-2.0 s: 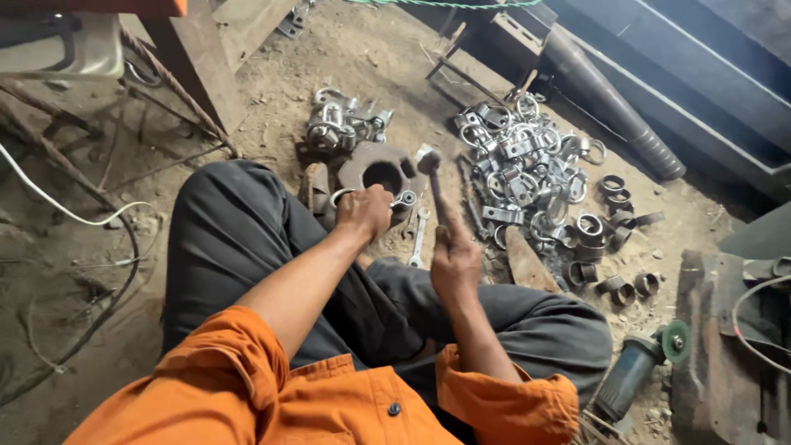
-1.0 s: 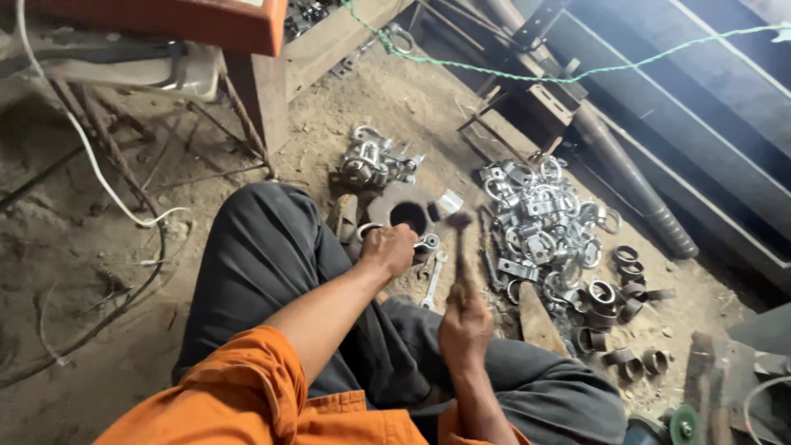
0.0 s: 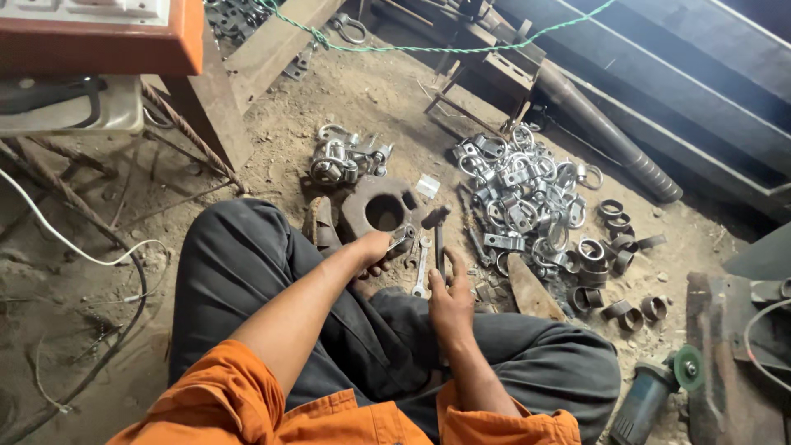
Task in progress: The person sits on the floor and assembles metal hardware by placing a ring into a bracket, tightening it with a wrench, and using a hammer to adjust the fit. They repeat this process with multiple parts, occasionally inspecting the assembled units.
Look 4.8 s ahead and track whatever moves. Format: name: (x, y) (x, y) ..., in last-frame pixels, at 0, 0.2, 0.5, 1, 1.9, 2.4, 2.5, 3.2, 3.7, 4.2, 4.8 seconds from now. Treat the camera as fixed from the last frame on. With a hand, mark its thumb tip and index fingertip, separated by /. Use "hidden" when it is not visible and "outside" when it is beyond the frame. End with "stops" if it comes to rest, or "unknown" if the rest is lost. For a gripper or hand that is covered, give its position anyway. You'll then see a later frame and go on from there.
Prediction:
hammer: (439, 244) (435, 242) (450, 217) (430, 234) (475, 248) (481, 271) stops
U-shaped steel ring: (386, 245) (388, 240) (369, 247) (368, 250) (391, 247) (407, 247) (407, 247) (469, 238) (481, 242) (469, 244) (472, 242)
folded steel bracket: (402, 237) (402, 233) (400, 237) (400, 243) (408, 241) (408, 190) (406, 191) (434, 242) (427, 228) (431, 256) (432, 253)
left hand: (393, 240)/(391, 256) (405, 239)/(391, 260) (396, 253)/(384, 274) (397, 261)/(389, 268) (405, 242)/(398, 262) (392, 188)/(386, 218) (391, 189)/(387, 220) (409, 248)/(400, 262) (411, 232)/(398, 257) (416, 265)/(398, 282) (419, 263)/(399, 282)
right hand: (432, 272)/(445, 248) (427, 272)/(439, 251) (447, 263)/(456, 233) (426, 269)/(428, 242) (444, 263)/(461, 245) (415, 255)/(389, 261) (417, 251)/(397, 256) (485, 240)/(480, 222) (504, 234)/(495, 219) (487, 234)/(478, 221) (492, 232)/(483, 219)

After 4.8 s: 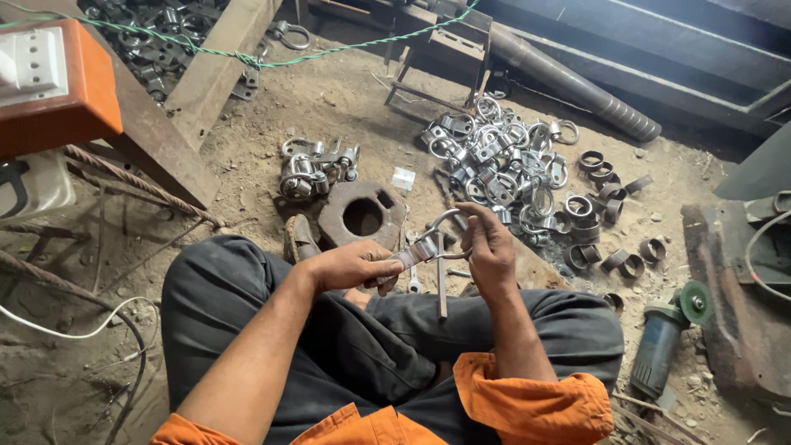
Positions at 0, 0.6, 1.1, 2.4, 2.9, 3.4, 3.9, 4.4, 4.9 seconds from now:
hammer: (441, 278) (441, 278) hidden (523, 194) (419, 244) (696, 176) (507, 207) (469, 219) (613, 129)
U-shaped steel ring: (452, 232) (454, 227) (401, 215) (370, 222) (374, 217) (372, 215) (368, 213) (373, 221) (373, 215)
folded steel bracket: (413, 255) (403, 251) (398, 246) (407, 272) stops
left hand: (402, 267)/(387, 290) (403, 264)/(394, 264) (393, 222)/(402, 227) (360, 224)/(367, 213) (362, 222)/(360, 214) (365, 222)/(365, 216) (361, 228)/(360, 222) (364, 218)/(362, 213) (365, 220)/(364, 217)
right hand: (470, 218)/(459, 207) (479, 214)/(468, 202) (410, 242)/(420, 219) (478, 235)/(507, 201) (405, 273)/(401, 287) (587, 233)/(554, 244) (474, 251)/(462, 269) (454, 255)/(439, 270) (538, 238)/(514, 252)

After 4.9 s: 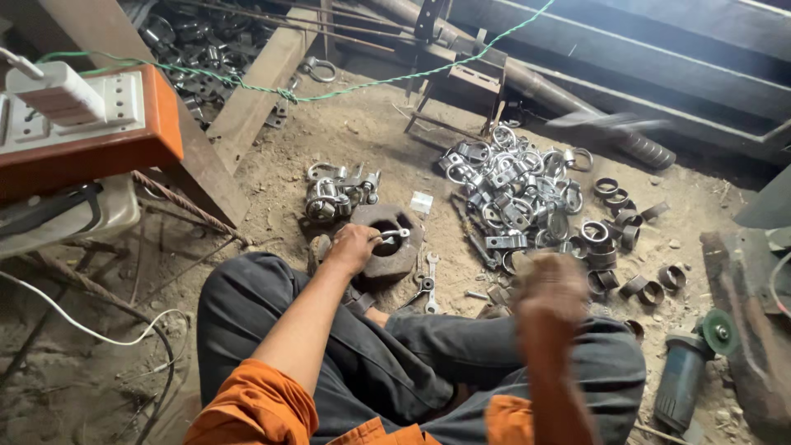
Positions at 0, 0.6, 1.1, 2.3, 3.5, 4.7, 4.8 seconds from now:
hammer: (596, 155) (481, 232) (474, 233) (463, 237) (506, 251) (547, 242) (506, 259)
U-shaped steel ring: (389, 235) (385, 233) (389, 248) (390, 243) (379, 245) (427, 244) (428, 248)
left hand: (381, 239)/(380, 237) (379, 238)/(378, 236) (379, 252)/(379, 245) (379, 234)/(382, 237) (371, 232)/(372, 232) (425, 243)/(426, 235) (423, 244)/(424, 235)
right hand: (544, 257)/(522, 270) (468, 276)/(460, 287) (467, 270)/(457, 283) (457, 273)/(449, 287) (488, 281)/(480, 290) (522, 279)/(503, 279) (489, 287)/(471, 297)

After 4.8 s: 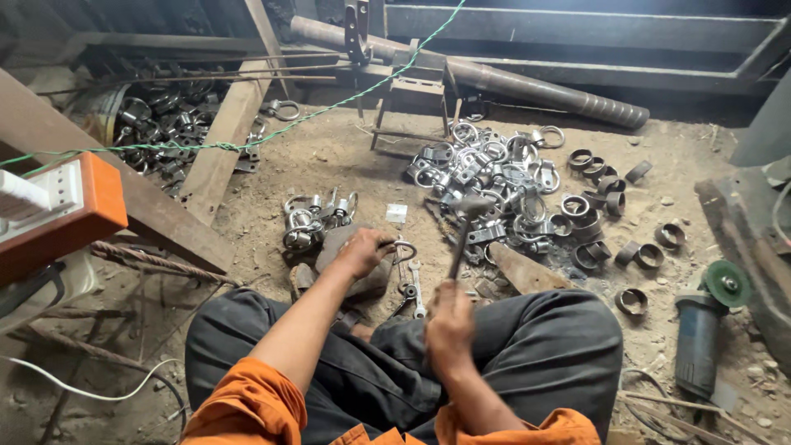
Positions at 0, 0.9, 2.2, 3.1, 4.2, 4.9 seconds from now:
hammer: (460, 247) (444, 262) (441, 270) (428, 287) (388, 238) (388, 238)
U-shaped steel ring: (400, 251) (398, 254) (405, 259) (398, 263) (344, 248) (339, 252)
folded steel bracket: (404, 297) (404, 297) (404, 297) (404, 297) (404, 297) (424, 251)
left hand: (394, 248)/(394, 239) (389, 252)/(392, 246) (395, 255)/(399, 249) (387, 259)/(394, 257) (346, 262)/(344, 238) (336, 263)/(342, 238)
right hand: (448, 278)/(434, 291) (452, 284)/(440, 301) (438, 297)/(425, 313) (436, 308)/(425, 321) (405, 290)/(415, 280) (423, 257)/(433, 262)

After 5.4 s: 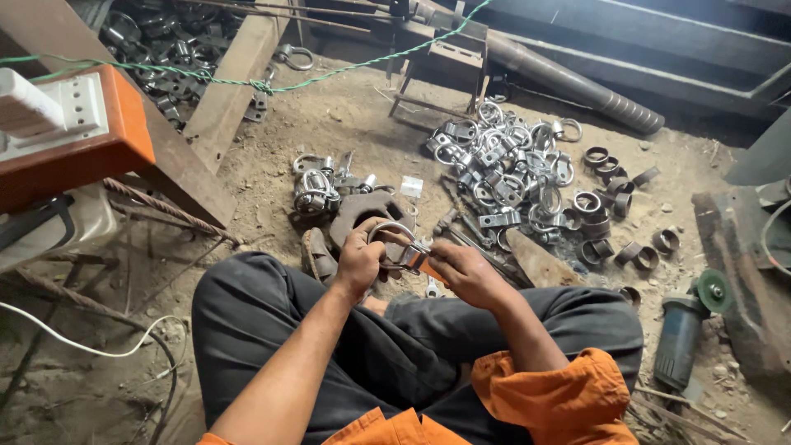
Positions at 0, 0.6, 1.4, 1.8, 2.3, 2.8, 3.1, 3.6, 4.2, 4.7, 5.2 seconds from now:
U-shaped steel ring: (391, 244) (387, 244) (398, 235) (368, 216) (370, 223) (388, 230) (401, 243) (389, 240) (389, 235) (364, 224) (364, 222)
folded steel bracket: (421, 260) (424, 262) (422, 245) (392, 214) (395, 223) (412, 236) (426, 254) (406, 247) (397, 255) (410, 245) (411, 245)
short steel pin: hidden hidden hidden hidden (466, 257) (449, 227) (460, 237) hidden hidden hidden hidden
left hand: (380, 251)/(396, 232) (384, 245)/(395, 227) (402, 228)/(403, 223) (365, 205)/(369, 204) (372, 215)/(374, 214) (388, 224)/(393, 219) (401, 241)/(409, 226) (369, 218)/(390, 220) (365, 216)/(382, 224) (342, 208)/(362, 207) (378, 225)/(371, 201)
right hand: (430, 261)/(430, 258) (435, 261)/(433, 261) (447, 237)/(443, 232) (461, 273)/(464, 263) (467, 271)/(467, 269) (455, 223)/(461, 223) (483, 237)/(478, 229) (423, 258)/(432, 268) (411, 271)/(414, 282) (433, 254)/(420, 250) (433, 256)/(424, 265)

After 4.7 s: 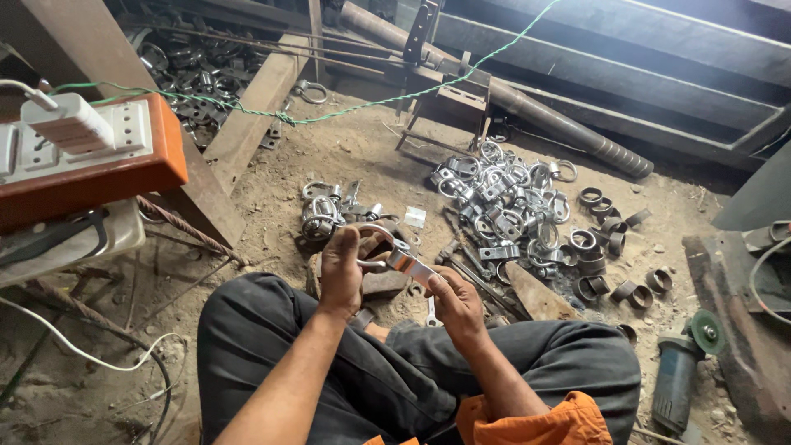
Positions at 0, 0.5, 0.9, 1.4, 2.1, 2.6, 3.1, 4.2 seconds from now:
U-shaped steel ring: (372, 246) (372, 244) (381, 248) (404, 260) (405, 263) (408, 268) (409, 268) (402, 267)
folded steel bracket: (414, 268) (416, 268) (426, 278) (442, 302) (442, 303) (446, 306) (447, 303) (439, 301)
short steel pin: hidden hidden hidden (453, 268) (442, 271) (440, 277) (444, 272) (431, 270)
left hand: (353, 229)/(371, 230) (386, 247)/(379, 224) (398, 260)/(387, 229) (416, 277)/(411, 248) (421, 280)/(414, 252) (423, 288)/(419, 257) (425, 285)/(418, 258) (416, 273)/(407, 254)
right hand: (436, 278)/(423, 274) (436, 280)/(426, 289) (474, 271)/(455, 274) (469, 259)/(470, 250) (455, 261)/(458, 254) (453, 265)/(459, 258) (457, 262)/(462, 256) (435, 282)/(438, 264)

